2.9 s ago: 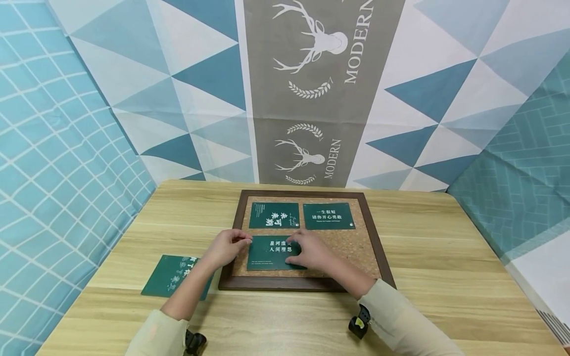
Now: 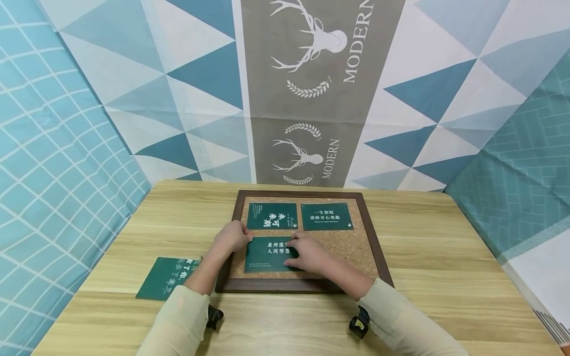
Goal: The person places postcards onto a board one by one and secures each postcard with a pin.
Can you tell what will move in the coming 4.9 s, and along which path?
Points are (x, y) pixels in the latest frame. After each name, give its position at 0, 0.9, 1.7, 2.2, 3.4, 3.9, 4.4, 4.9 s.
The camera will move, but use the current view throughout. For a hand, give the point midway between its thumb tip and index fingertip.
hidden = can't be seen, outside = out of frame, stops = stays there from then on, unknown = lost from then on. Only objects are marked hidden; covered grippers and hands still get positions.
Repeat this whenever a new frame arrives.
left hand: (244, 241) (243, 240) (243, 240) (242, 240) (244, 240) (244, 238) (236, 236) (226, 237)
right hand: (279, 258) (280, 258) (280, 257) (280, 257) (281, 255) (296, 243) (321, 227) (347, 218)

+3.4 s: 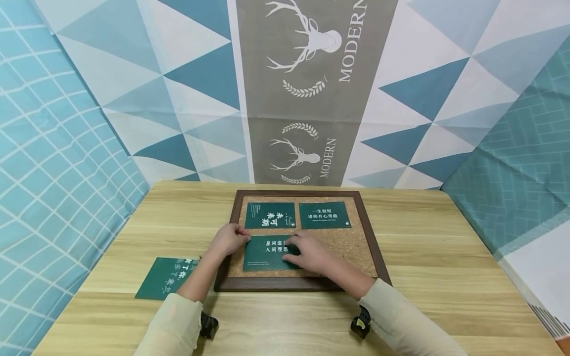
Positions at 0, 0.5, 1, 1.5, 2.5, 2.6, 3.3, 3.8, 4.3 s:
left hand: (242, 239) (242, 237) (235, 236) (224, 237) (194, 244) (191, 245) (166, 250) (156, 259) (148, 263)
right hand: (279, 254) (294, 241) (319, 225) (344, 217) (362, 219) (363, 219) (362, 225) stops

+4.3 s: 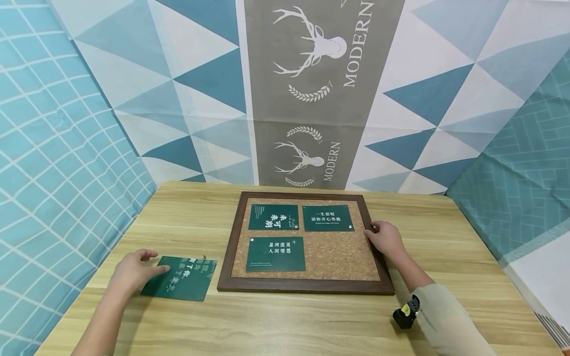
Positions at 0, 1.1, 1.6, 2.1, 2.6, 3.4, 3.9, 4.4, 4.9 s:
green postcard with white and faded lettering: (179, 278) (177, 277) (178, 277) (178, 278) (178, 280) (172, 279) (179, 266) (191, 257) (206, 255)
left hand: (154, 261) (148, 267) (155, 269) (157, 274) (155, 267) (146, 262) (153, 249) (162, 243) (177, 240)

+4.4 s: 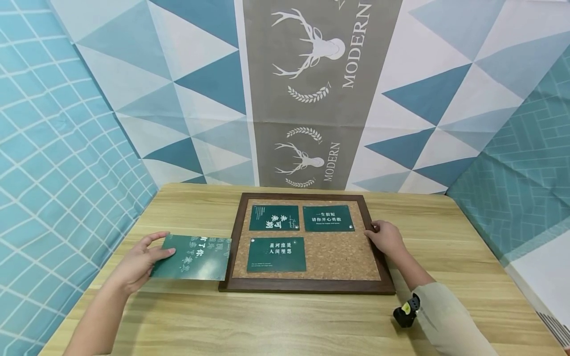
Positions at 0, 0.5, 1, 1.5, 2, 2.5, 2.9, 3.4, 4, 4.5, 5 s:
green postcard with white and faded lettering: (192, 257) (207, 255) (218, 255) (233, 253) (246, 254) (257, 253) (268, 251) (280, 250) (295, 248) (303, 248) (312, 248)
left hand: (164, 243) (178, 240) (189, 240) (203, 240) (216, 240) (228, 240) (239, 238) (252, 238) (266, 235) (275, 237) (283, 237)

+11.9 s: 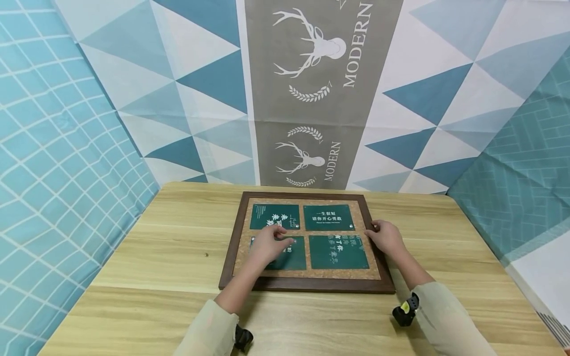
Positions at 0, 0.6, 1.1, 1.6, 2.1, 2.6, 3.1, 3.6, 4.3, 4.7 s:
left hand: (285, 238) (271, 238) (255, 238) (239, 240) (222, 245) (207, 247) (202, 251) (201, 257) (196, 261) (195, 258)

